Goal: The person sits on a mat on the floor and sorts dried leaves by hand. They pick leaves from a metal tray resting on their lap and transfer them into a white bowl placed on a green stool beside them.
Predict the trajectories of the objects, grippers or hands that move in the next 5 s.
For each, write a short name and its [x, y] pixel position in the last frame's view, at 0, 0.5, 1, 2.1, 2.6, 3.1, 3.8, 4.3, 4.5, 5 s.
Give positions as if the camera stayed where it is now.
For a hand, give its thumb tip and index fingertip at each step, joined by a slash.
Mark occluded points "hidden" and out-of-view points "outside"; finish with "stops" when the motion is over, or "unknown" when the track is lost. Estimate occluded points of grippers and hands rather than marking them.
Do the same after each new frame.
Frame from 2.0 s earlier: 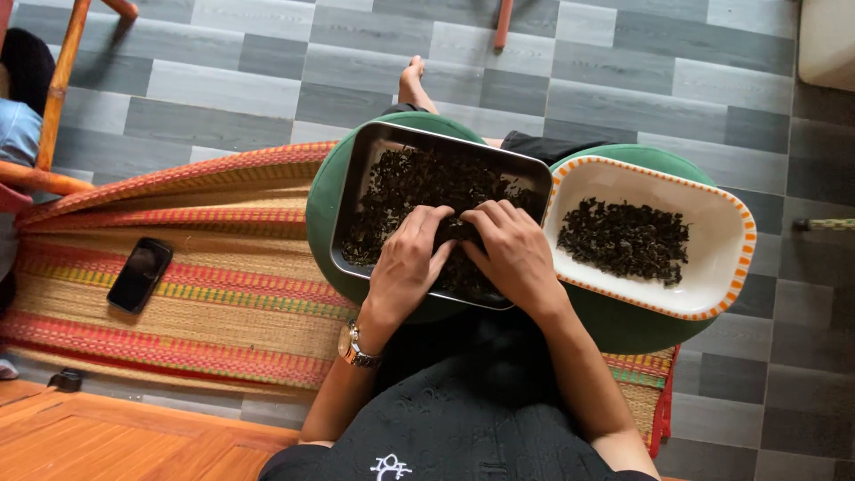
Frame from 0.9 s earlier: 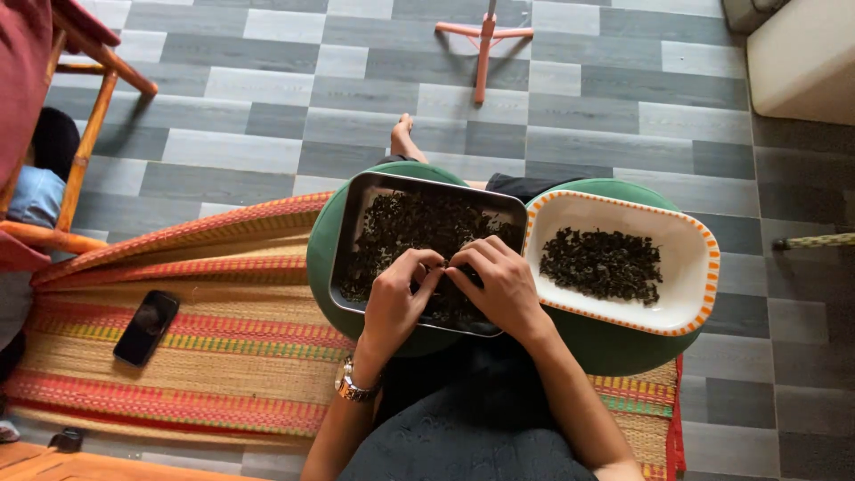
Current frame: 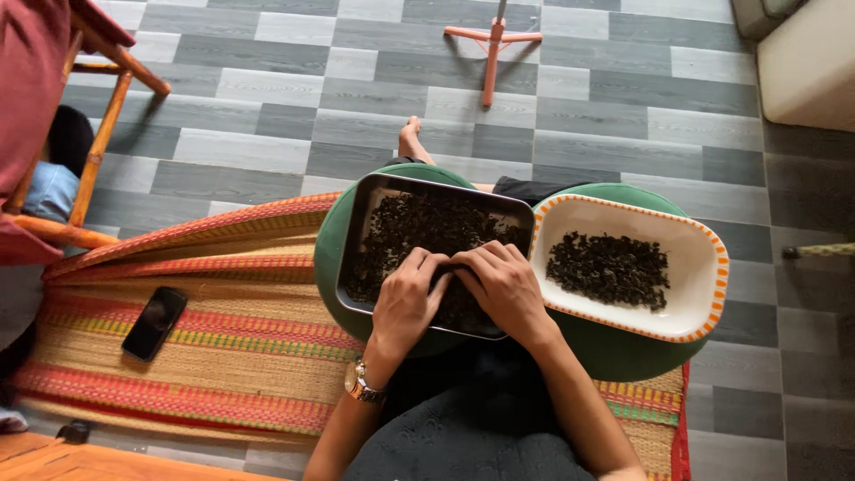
left hand: [450, 277]/[450, 263] [448, 271]/[448, 268] [443, 275]/[445, 259] [453, 274]/[449, 222] [450, 263]/[450, 240] [448, 266]/[452, 250] [455, 267]/[458, 261] stops
right hand: [457, 269]/[453, 258] [453, 270]/[454, 260] [458, 274]/[447, 252] [459, 266]/[461, 243] [459, 266]/[457, 250] [460, 264]/[460, 260] [462, 265]/[463, 260] [463, 269]/[464, 265] stops

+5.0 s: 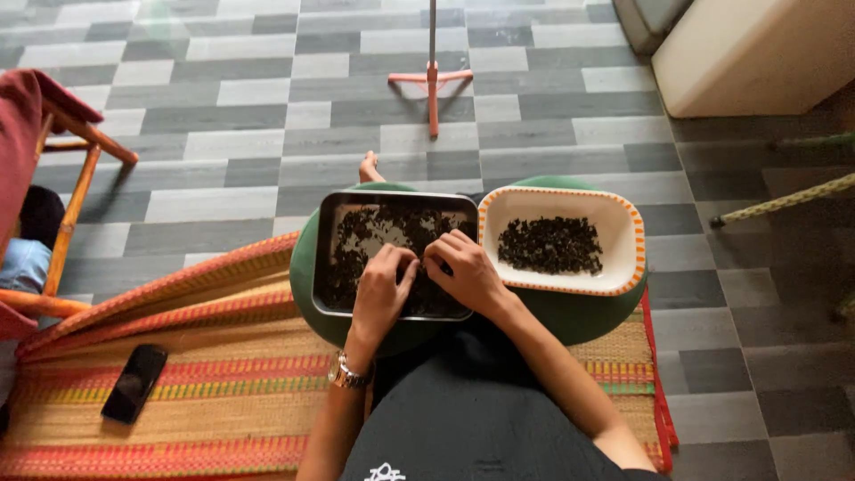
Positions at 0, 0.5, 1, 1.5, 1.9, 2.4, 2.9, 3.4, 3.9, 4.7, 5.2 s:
left hand: [417, 262]/[415, 260] [442, 279]/[429, 265] [451, 280]/[445, 266] [452, 283]/[447, 275] [454, 283]/[451, 276] [452, 290]/[448, 277] [451, 273]/[443, 258] [430, 272]/[424, 258] [427, 275]/[419, 261] [430, 278]/[422, 263] [426, 268]/[419, 260]
right hand: [422, 257]/[427, 259] [536, 243]/[539, 248] [637, 259]/[645, 263] [702, 306]/[695, 312] [672, 413]/[662, 412] [648, 389]/[644, 389] [751, 335]/[744, 333] [509, 229]/[515, 229] [430, 227]/[429, 212] [430, 231]/[428, 224] [424, 225]/[427, 221]

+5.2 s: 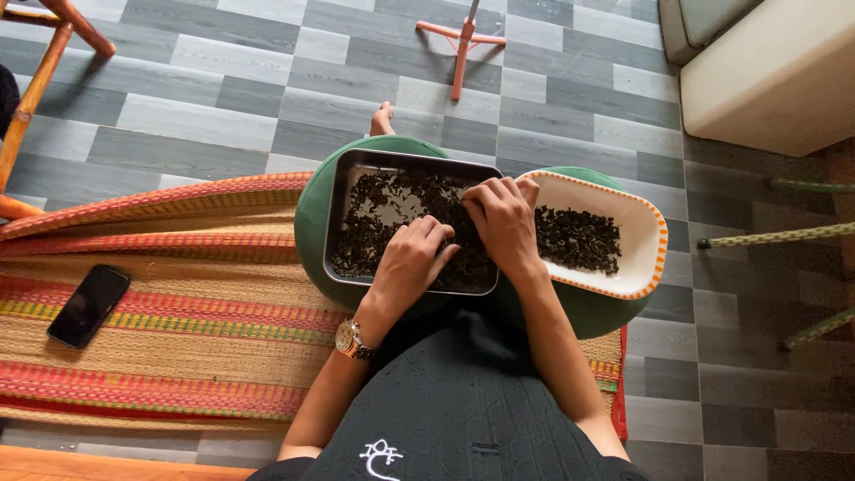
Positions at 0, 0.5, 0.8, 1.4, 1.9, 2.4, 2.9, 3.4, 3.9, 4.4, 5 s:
left hand: [457, 246]/[451, 237] [449, 224]/[449, 216] [441, 249]/[424, 241] [423, 251]/[413, 223] [431, 233]/[430, 202] [437, 228]/[440, 197] [433, 220]/[438, 196] [432, 219]/[437, 196] [434, 218]/[439, 197] [443, 224]/[442, 201] [445, 224]/[440, 214]
right hand: [462, 201]/[467, 198] [459, 215]/[457, 207] [532, 200]/[531, 199] [532, 228]/[543, 211] [457, 226]/[455, 210] [453, 223]/[448, 202] [460, 216]/[451, 202] [453, 222]/[450, 207] [451, 219]/[447, 213] [451, 210]/[451, 198] [461, 210]/[460, 209]

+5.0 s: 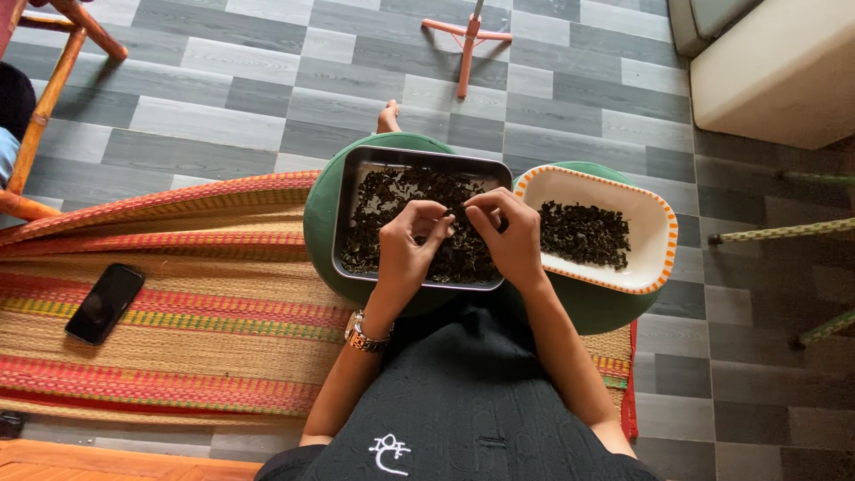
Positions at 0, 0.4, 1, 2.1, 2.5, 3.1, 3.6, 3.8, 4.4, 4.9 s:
small pinch of dried leaves: [454, 210] [456, 208] [457, 220] [444, 234] hidden hidden hidden hidden hidden hidden
left hand: [451, 219]/[445, 210] [450, 215]/[452, 197] [456, 224]/[453, 219] [452, 243]/[439, 245] [385, 238]/[365, 220] [408, 254]/[393, 218] [436, 239]/[434, 197] [439, 235]/[435, 196] [436, 223]/[432, 193] [432, 218]/[436, 192]
right hand: [466, 205]/[465, 204] [466, 210]/[462, 210] [460, 217]/[458, 217] [446, 235]/[446, 234] [583, 210]/[577, 205] [461, 259]/[451, 199] [451, 240]/[443, 203] [446, 234]/[441, 200] [451, 225]/[452, 196] [452, 222]/[454, 196]

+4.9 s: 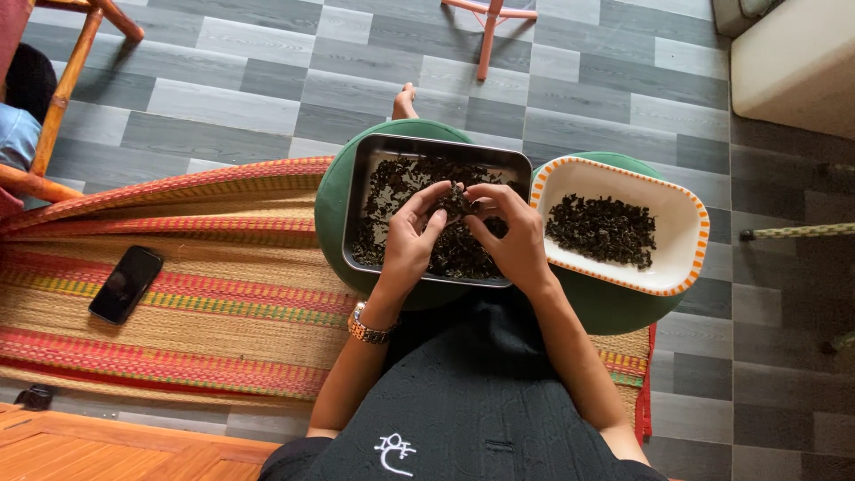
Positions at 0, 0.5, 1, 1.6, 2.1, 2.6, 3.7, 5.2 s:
right hand: [466, 214]/[469, 186] [460, 210]/[468, 200] [469, 207]/[468, 203] [499, 201]/[495, 198] [603, 191]/[596, 201] [608, 192]/[620, 224] [465, 210]/[469, 209] [457, 214]/[454, 213]

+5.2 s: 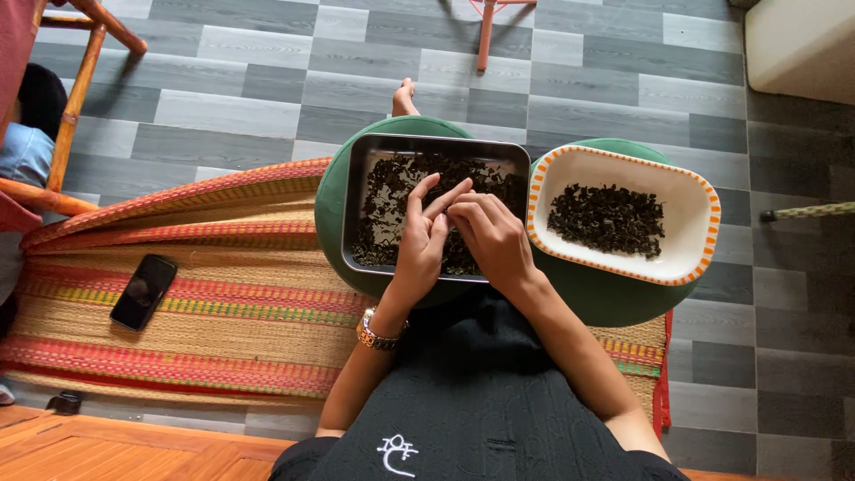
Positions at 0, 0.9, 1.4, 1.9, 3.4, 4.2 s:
left hand: [442, 215]/[438, 176] [447, 221]/[434, 173] [447, 222]/[432, 174] [447, 210]/[452, 182] [452, 242]/[439, 221] [448, 232]/[446, 193]
right hand: [452, 210]/[449, 210] [455, 207]/[456, 209] [454, 209]/[454, 213] [469, 210]/[473, 213] [474, 236]/[476, 207] [459, 229]/[458, 201]

